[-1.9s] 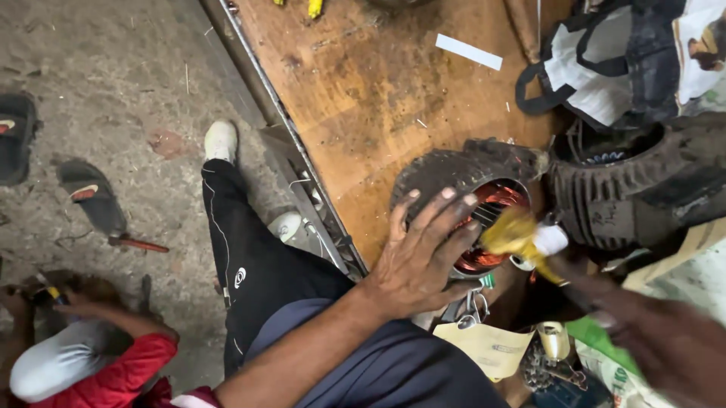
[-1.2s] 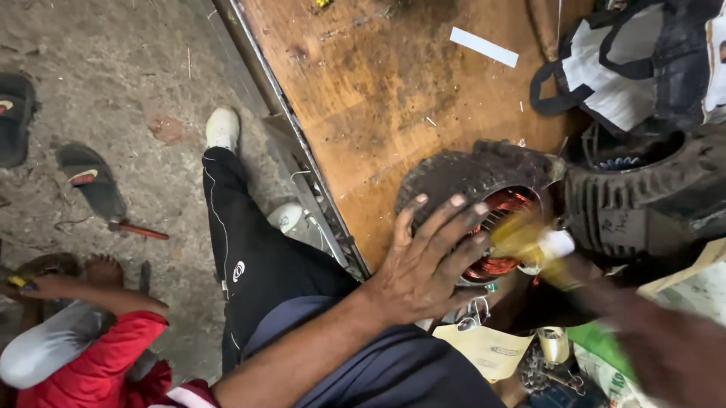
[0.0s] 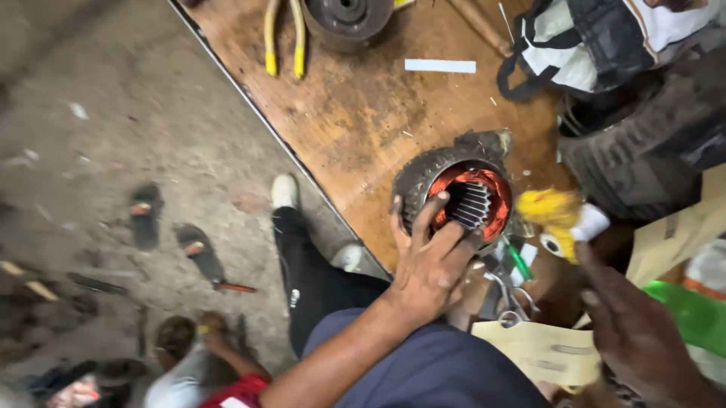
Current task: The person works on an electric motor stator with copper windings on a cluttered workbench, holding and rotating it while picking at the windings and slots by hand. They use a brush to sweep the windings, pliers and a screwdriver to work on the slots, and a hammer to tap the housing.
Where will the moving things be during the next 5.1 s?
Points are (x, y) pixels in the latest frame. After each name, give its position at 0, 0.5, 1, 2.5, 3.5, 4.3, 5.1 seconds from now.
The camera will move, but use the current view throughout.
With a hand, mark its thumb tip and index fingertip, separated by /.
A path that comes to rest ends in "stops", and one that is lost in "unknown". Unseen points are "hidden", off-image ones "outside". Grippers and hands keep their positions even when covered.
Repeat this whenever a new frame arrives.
motor stator with copper windings: (459, 202) (473, 225) (462, 224) (461, 209) (454, 205) (454, 206) (445, 228)
yellow mallet with black grip: (565, 244) (465, 255) (452, 272) (448, 272) (458, 315) (491, 264) (491, 264)
left hand: (473, 272)/(480, 238) (431, 259)/(440, 195) (425, 252)/(430, 194) (429, 246)/(446, 164) (425, 248)/(440, 221) (427, 264)/(441, 250) (509, 157)/(511, 161)
right hand: (586, 302)/(588, 254) (503, 324)/(507, 273) (490, 336)/(485, 296) (487, 307)/(494, 264) (482, 343)/(490, 309) (430, 270)/(447, 258) (470, 261)/(484, 251)

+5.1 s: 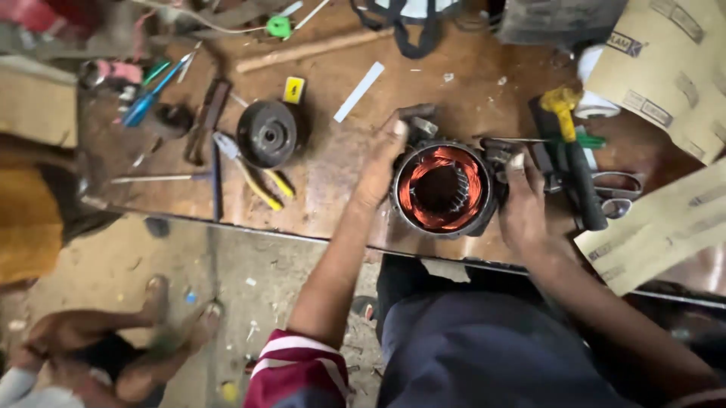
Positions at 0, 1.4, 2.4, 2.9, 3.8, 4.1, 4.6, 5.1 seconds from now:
motor stator with copper windings: (442, 187) (409, 165) (441, 186) (427, 179) (403, 185) (404, 180) stops
yellow mallet with black grip: (569, 141) hidden (552, 141) (541, 143) (486, 152) (485, 126) (464, 146) (475, 145)
left hand: (397, 119)/(419, 106) (379, 203)/(370, 190) (432, 161)/(440, 140) (409, 159)/(407, 134) (388, 172)/(362, 157) (383, 166)/(364, 158) (381, 172)/(364, 157) (376, 164)/(379, 132)
right hand: (508, 177)/(514, 156) (490, 107)/(484, 85) (570, 205)/(573, 190) (540, 163)/(546, 147) (480, 166)/(457, 131) (462, 141)/(445, 127) (453, 162)/(420, 136) (463, 165)/(439, 135)

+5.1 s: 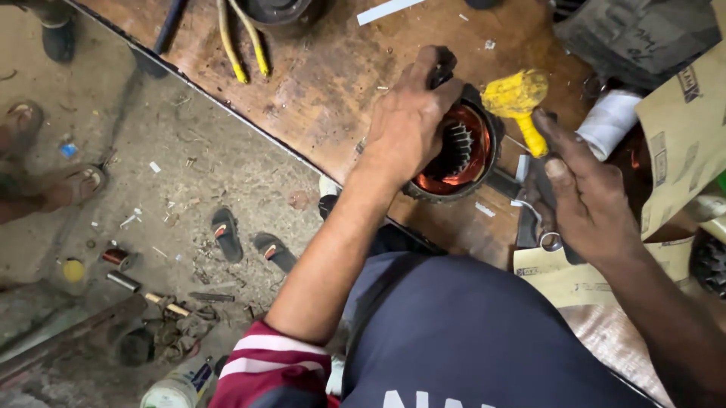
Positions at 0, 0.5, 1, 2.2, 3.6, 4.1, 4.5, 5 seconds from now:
motor stator with copper windings: (454, 145) (445, 152) (450, 156) (486, 157) (486, 150) (482, 134) (480, 126) (478, 118)
yellow mallet with black grip: (537, 147) (525, 157) (518, 160) (602, 219) stops
large metal scissors: (526, 196) (526, 196) (526, 196) (541, 226) (539, 234) (544, 223) (549, 220) (559, 209)
left hand: (433, 116)/(461, 82) (431, 127)/(469, 101) (437, 135)/(465, 104) (480, 133)/(509, 109) (454, 134)/(505, 108) (458, 130)/(482, 83) (452, 125)/(478, 87) (455, 120)/(468, 85)
right hand: (546, 161)/(540, 118) (550, 182)/(510, 165) (538, 199)/(500, 166) (547, 260)/(554, 238) (516, 276)/(556, 271) (530, 271)/(560, 256) (541, 269)/(565, 243) (553, 263)/(564, 212)

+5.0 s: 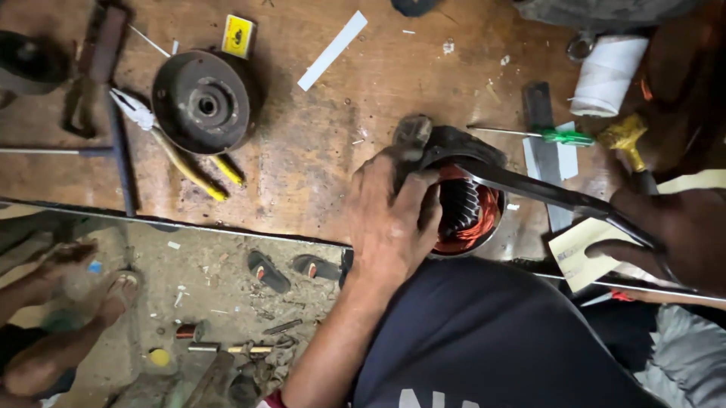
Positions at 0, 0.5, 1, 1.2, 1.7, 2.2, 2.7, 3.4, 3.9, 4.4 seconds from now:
motor stator with copper windings: (457, 198) (451, 197) (454, 201) (460, 204) (469, 231) (457, 229) (455, 233) (450, 223) (455, 216) (450, 202)
large metal scissors: (582, 204) (591, 197) (578, 176) (603, 189) (556, 182) stops
left hand: (435, 202)/(433, 172) (433, 196)/(428, 177) (433, 195)/(424, 181) (434, 202)/(425, 182) (446, 221)/(465, 185) (439, 206)/(466, 190) (435, 207)/(474, 198) (427, 201)/(471, 173) (429, 192)/(465, 170) (436, 191)/(459, 172)
right hand: (594, 261)/(590, 198) (621, 244)/(612, 186) (619, 193)/(624, 190) (606, 243)/(609, 188) (548, 233)/(571, 199) (477, 197)/(488, 165) (477, 185)/(478, 161) (470, 178)/(472, 156) (471, 171)/(475, 149) (483, 127)/(496, 98)

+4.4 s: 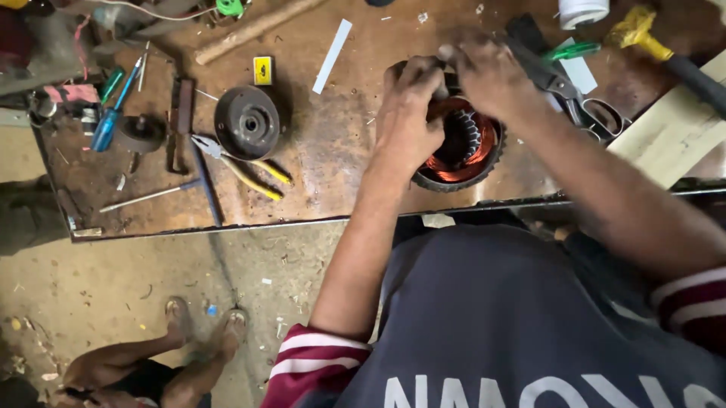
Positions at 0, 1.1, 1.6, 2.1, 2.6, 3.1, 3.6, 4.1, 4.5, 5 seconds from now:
motor stator with copper windings: (457, 136) (441, 144) (434, 149) (414, 144) (417, 140) (421, 140) (423, 139) (426, 135) (419, 135) (417, 135)
large metal scissors: (561, 88) (561, 88) (561, 88) (552, 111) (578, 104) (566, 210) (546, 199) (530, 193) (527, 209) (525, 226)
left hand: (435, 122)/(444, 94) (414, 85)/(412, 63) (395, 153)/(387, 137) (405, 196)/(408, 171) (408, 196)/(410, 178) (395, 178)/(371, 166) (404, 175)/(372, 158) (410, 175)/(374, 155) (406, 173)/(371, 154) (407, 176)/(368, 156)
right hand: (469, 69)/(473, 44) (513, 179)/(501, 163) (579, 141)/(586, 126) (579, 160)/(566, 135) (598, 142)/(595, 130) (636, 206)/(617, 222) (586, 197)/(583, 219) (575, 180)/(575, 210) (574, 226)/(579, 230) (574, 259)/(571, 252)

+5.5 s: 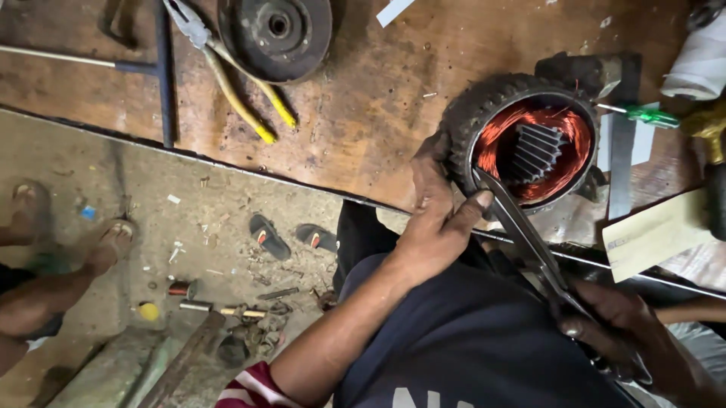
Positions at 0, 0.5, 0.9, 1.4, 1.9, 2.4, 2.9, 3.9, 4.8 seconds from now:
motor stator with copper windings: (524, 144) (523, 140) (524, 146) (526, 147) (527, 142) (527, 159) (522, 152) (535, 136) (519, 139)
large metal scissors: (543, 265) (547, 256) (544, 252) (539, 245) (536, 236) (627, 177) (645, 159) stops
left hand: (487, 194)/(445, 134) (486, 194)/(446, 134) (485, 193)/(449, 135) (485, 191)/(448, 136) (463, 171)/(452, 136) (471, 218)/(450, 107) (500, 221)/(472, 118) (517, 195)/(541, 166) (521, 202)/(529, 172)
right hand: (565, 322)/(550, 287) (574, 305)/(560, 298) (538, 305)/(537, 289) (536, 306)/(542, 293) (543, 302)/(551, 286) (608, 224)/(641, 214) (637, 177)/(604, 138) (530, 185)/(596, 110) (519, 186)/(586, 107)

